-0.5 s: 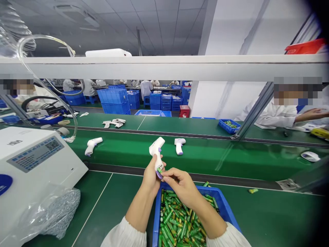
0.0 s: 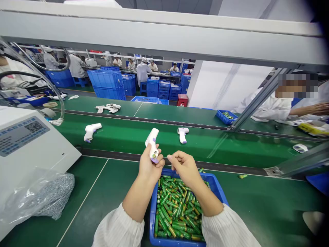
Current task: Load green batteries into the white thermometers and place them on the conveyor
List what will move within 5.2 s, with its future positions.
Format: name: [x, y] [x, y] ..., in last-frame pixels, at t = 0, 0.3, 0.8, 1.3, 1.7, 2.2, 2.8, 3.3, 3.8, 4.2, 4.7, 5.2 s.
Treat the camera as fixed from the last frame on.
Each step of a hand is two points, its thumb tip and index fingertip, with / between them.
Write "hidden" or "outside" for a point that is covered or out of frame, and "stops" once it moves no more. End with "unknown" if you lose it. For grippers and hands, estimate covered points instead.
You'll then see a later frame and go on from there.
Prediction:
white and purple thermometer: [153, 144] [135, 145] [157, 150] [162, 145] [163, 147] [177, 142] [164, 126] [202, 138] stops
white and purple thermometer: [92, 131] [92, 131] [92, 131] [92, 131] [92, 131] [92, 131] [92, 131] [145, 126] [173, 131] hidden hidden [214, 151]
green battery: [154, 156] [150, 155] [159, 159] [169, 163] hidden hidden hidden hidden hidden hidden hidden hidden
left hand: [151, 144]/[158, 145] [147, 145]/[151, 146] [166, 152]/[171, 156] [165, 151]/[171, 155] [168, 154]/[172, 154] [167, 153]/[171, 152] [158, 137]/[156, 135] [143, 134]/[138, 130] [146, 137]/[148, 135] [170, 147]/[169, 151] [166, 146]/[168, 151] [172, 152]/[176, 158]
right hand: [166, 158]/[170, 165] [165, 193]/[166, 194] [176, 163]/[175, 157] [169, 175]/[170, 155] [173, 163]/[171, 161] [174, 163]/[172, 162] [171, 160]/[167, 164] [167, 170]/[170, 182] [175, 198]/[172, 192] [182, 170]/[184, 167] [182, 167]/[178, 158] [185, 166]/[184, 163]

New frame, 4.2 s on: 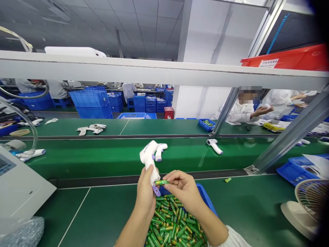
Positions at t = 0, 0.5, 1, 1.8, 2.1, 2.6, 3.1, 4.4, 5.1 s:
white and purple thermometer: [151, 163] [150, 162] [160, 170] [151, 170] [133, 168] [131, 168] [135, 168] [163, 172] [162, 171]
green battery: [161, 183] [166, 179] [164, 179] [155, 177] [145, 173] [146, 174] [147, 174] [168, 184] hidden
left hand: [154, 164]/[154, 168] [150, 163]/[153, 167] [157, 168]/[161, 173] [154, 167]/[157, 171] [143, 164]/[146, 167] [144, 164]/[147, 168] [145, 164]/[148, 168] [166, 170]/[170, 176] [165, 174]/[169, 180]
right hand: [165, 186]/[168, 182] [167, 183]/[163, 174] [169, 181]/[167, 178] [172, 184]/[164, 178] [163, 237]/[163, 236] [169, 218]/[158, 217] [161, 219]/[155, 208] [175, 191]/[176, 175] [169, 185]/[168, 185]

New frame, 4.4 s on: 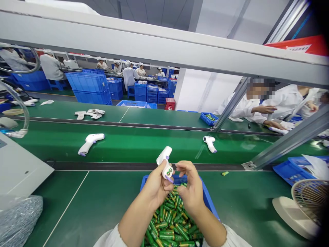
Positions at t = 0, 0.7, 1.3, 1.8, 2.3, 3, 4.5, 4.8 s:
white and purple thermometer: [166, 163] [162, 162] [145, 150] [164, 152] [172, 146] [178, 141] stops
white and purple thermometer: [90, 143] [90, 143] [90, 143] [90, 143] [90, 143] [128, 139] [136, 154] [140, 153]
left hand: [167, 160]/[170, 166] [165, 164]/[169, 170] [158, 156]/[157, 157] [161, 160]/[167, 161] unknown
right hand: [177, 182]/[178, 165] [169, 175]/[168, 175] [165, 173]/[163, 166] [168, 173]/[166, 169] [166, 171]/[163, 169] [158, 193]/[157, 194] [158, 184]/[148, 181] [153, 169]/[149, 164]

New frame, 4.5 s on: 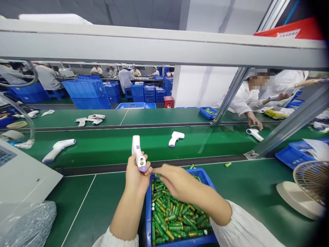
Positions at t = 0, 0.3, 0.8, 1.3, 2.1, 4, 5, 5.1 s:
white and purple thermometer: [138, 152] [142, 151] [150, 151] [147, 154] [138, 151] [157, 135] stops
white and purple thermometer: [58, 149] [58, 149] [58, 149] [58, 149] [58, 149] [147, 154] [144, 151] [145, 151]
left hand: [140, 153]/[143, 153] [145, 154]/[149, 156] [158, 156]/[159, 159] unknown
right hand: [163, 179]/[153, 177] [157, 166]/[152, 161] [162, 164]/[164, 161] [159, 171]/[157, 164] [159, 165]/[156, 164] [162, 168]/[155, 163] [157, 166]/[159, 163] [158, 166]/[160, 163]

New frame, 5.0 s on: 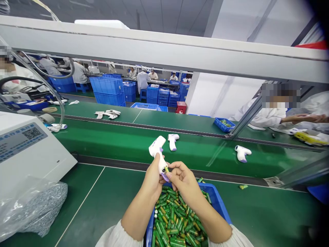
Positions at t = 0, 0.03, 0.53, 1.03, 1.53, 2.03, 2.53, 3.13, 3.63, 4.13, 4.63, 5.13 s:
white and purple thermometer: [159, 155] [160, 155] [168, 160] [168, 163] [165, 163] [164, 163] [155, 146] [164, 140] stops
white and purple thermometer: [58, 127] [58, 127] [58, 127] [58, 127] [58, 127] [58, 127] [58, 127] [58, 127] [58, 127] [58, 127] [58, 127] [125, 131]
green battery: [163, 172] [164, 171] [170, 174] [169, 175] [170, 174] hidden hidden hidden hidden hidden hidden hidden
green battery: [167, 170] [167, 170] [174, 175] [171, 171] [172, 171] hidden hidden hidden hidden hidden hidden hidden
green battery: hidden hidden hidden hidden hidden hidden hidden hidden hidden hidden [162, 202] [162, 190]
left hand: [159, 153]/[164, 157] [159, 153]/[164, 157] [166, 158]/[172, 164] [167, 158]/[171, 164] [165, 159]/[170, 166] [166, 161]/[173, 169] [163, 149]/[161, 150] [157, 156]/[157, 157] [156, 152]/[155, 152] [157, 151]/[156, 151] [135, 143]/[135, 143] [123, 134]/[124, 137]
right hand: [168, 173]/[169, 169] [168, 173]/[170, 169] [184, 166]/[180, 168] [176, 174]/[176, 165] [171, 181]/[172, 171] [175, 172]/[172, 171] [170, 172]/[168, 179] [166, 200]/[164, 195] [161, 213]/[161, 196] [164, 210]/[161, 207] [164, 206]/[162, 207] [162, 191]/[162, 194]

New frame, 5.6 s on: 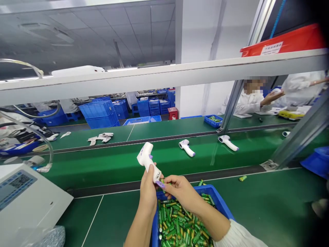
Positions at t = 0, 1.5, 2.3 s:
white and purple thermometer: [149, 162] [160, 169] [162, 172]
left hand: [152, 164]/[156, 164] [154, 172]/[160, 171] [162, 173]/[169, 174]
right hand: [160, 186]/[161, 188] [169, 183]/[161, 170] [173, 180]/[166, 174]

